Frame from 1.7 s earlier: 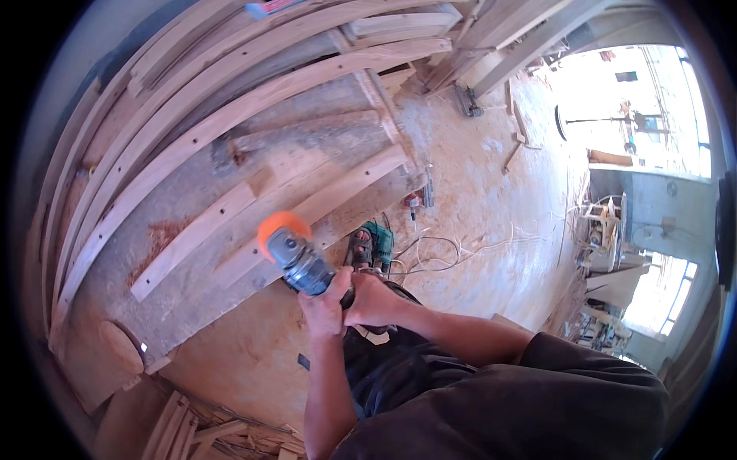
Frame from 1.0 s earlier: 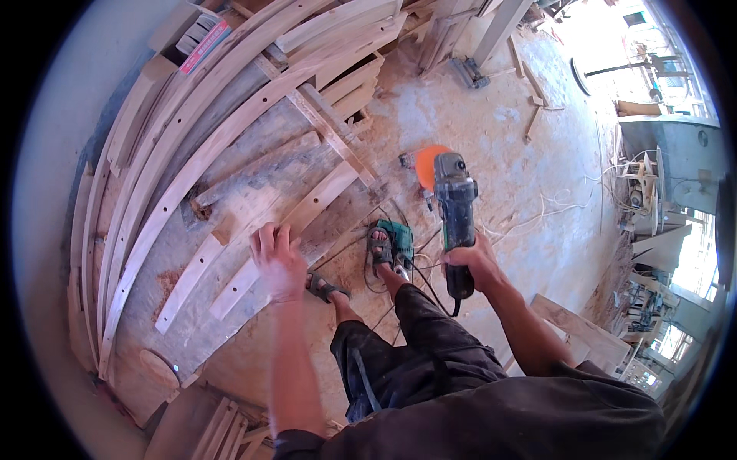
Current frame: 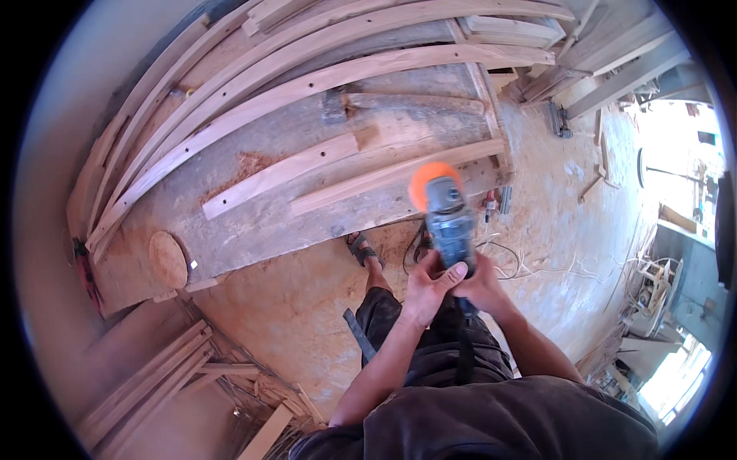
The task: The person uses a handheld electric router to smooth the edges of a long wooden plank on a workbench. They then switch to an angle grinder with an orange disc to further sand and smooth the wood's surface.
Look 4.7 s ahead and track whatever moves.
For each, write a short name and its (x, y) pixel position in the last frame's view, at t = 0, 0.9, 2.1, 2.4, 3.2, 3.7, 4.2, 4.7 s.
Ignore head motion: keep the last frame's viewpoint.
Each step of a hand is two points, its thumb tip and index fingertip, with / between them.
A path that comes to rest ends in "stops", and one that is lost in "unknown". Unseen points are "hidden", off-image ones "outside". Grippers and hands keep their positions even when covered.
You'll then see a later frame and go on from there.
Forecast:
angle grinder with orange disc: (449, 228) (355, 239) (489, 202) (512, 196) (334, 241) (468, 204) (555, 243) (543, 249)
left hand: (452, 260)/(444, 249) (393, 253)/(385, 244) (522, 222)/(512, 218) (533, 222)/(525, 216) (376, 252)/(369, 241) (495, 232)/(486, 226) (403, 176)/(408, 153) (388, 189)/(396, 161)
right hand: (447, 283)/(451, 262) (383, 296)/(380, 268) (495, 255)/(493, 233) (506, 250)/(504, 236) (373, 291)/(367, 262) (464, 264)/(466, 250) (541, 273)/(537, 268) (528, 283)/(528, 276)

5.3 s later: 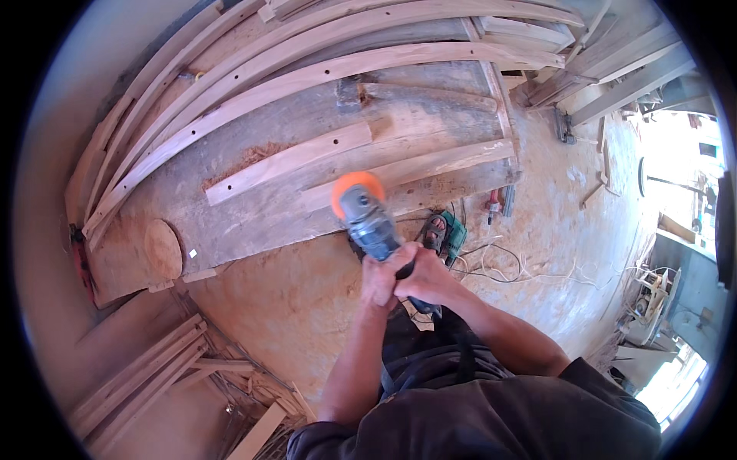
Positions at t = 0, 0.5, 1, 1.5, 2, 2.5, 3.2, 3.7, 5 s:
angle grinder with orange disc: (373, 230) (389, 225) (490, 200) (550, 226) (538, 244) (506, 232) (357, 227) (366, 225) (478, 207)
left hand: (411, 248)/(410, 241) (428, 244)/(419, 232) (517, 226)/(509, 218) (443, 176)/(442, 159) (410, 176)/(418, 153) (468, 238)/(452, 225) (384, 237)/(386, 235) (402, 231)/(399, 226) (514, 223)/(510, 218)
right hand: (394, 288)/(394, 258) (411, 284)/(409, 251) (489, 256)/(489, 240) (540, 256)/(538, 252) (528, 276)/(527, 269) (495, 278)/(495, 262) (379, 291)/(385, 257) (396, 287)/(401, 250) (492, 262)/(492, 236)

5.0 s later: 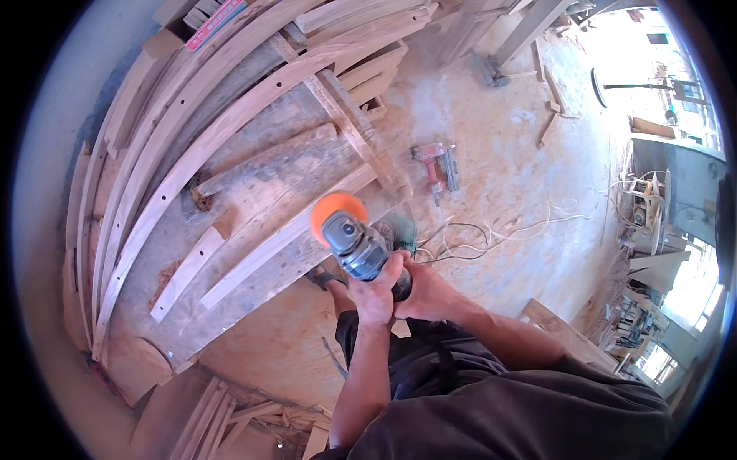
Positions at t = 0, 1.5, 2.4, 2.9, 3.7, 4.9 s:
angle grinder with orange disc: (360, 250) (422, 296) (446, 281) (278, 289) (312, 274) (381, 225)
short wooden plank with holes: (187, 271) (195, 272) (290, 220) (291, 227) stops
left hand: (405, 255)/(401, 248) (184, 305)/(165, 291) (292, 239)/(264, 220) (304, 299)/(311, 288) (342, 284)/(339, 273) (416, 236)/(410, 231)
right hand: (394, 303)/(396, 267) (415, 340)/(414, 329) (436, 326)/(439, 311) (320, 334)/(319, 305) (343, 328)/(342, 292) (399, 283)/(400, 261)

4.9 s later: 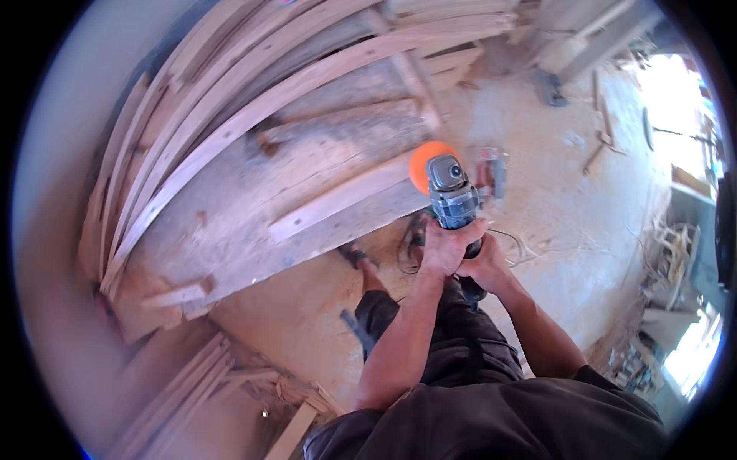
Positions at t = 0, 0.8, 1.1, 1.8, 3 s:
angle grinder with orange disc: (454, 204) (422, 216) (489, 213) (449, 231) (502, 259)
short wooden plank with holes: (176, 296) (176, 296) (171, 287) (200, 264) (237, 251)
left hand: (485, 222)/(479, 217) (388, 227)/(384, 227) (199, 261)/(191, 291) (219, 246)/(245, 232) (301, 224)/(301, 202)
right hand: (455, 264)/(459, 244) (423, 260)/(424, 245) (476, 253)/(471, 254) (441, 279)/(442, 271) (480, 298)/(481, 282)

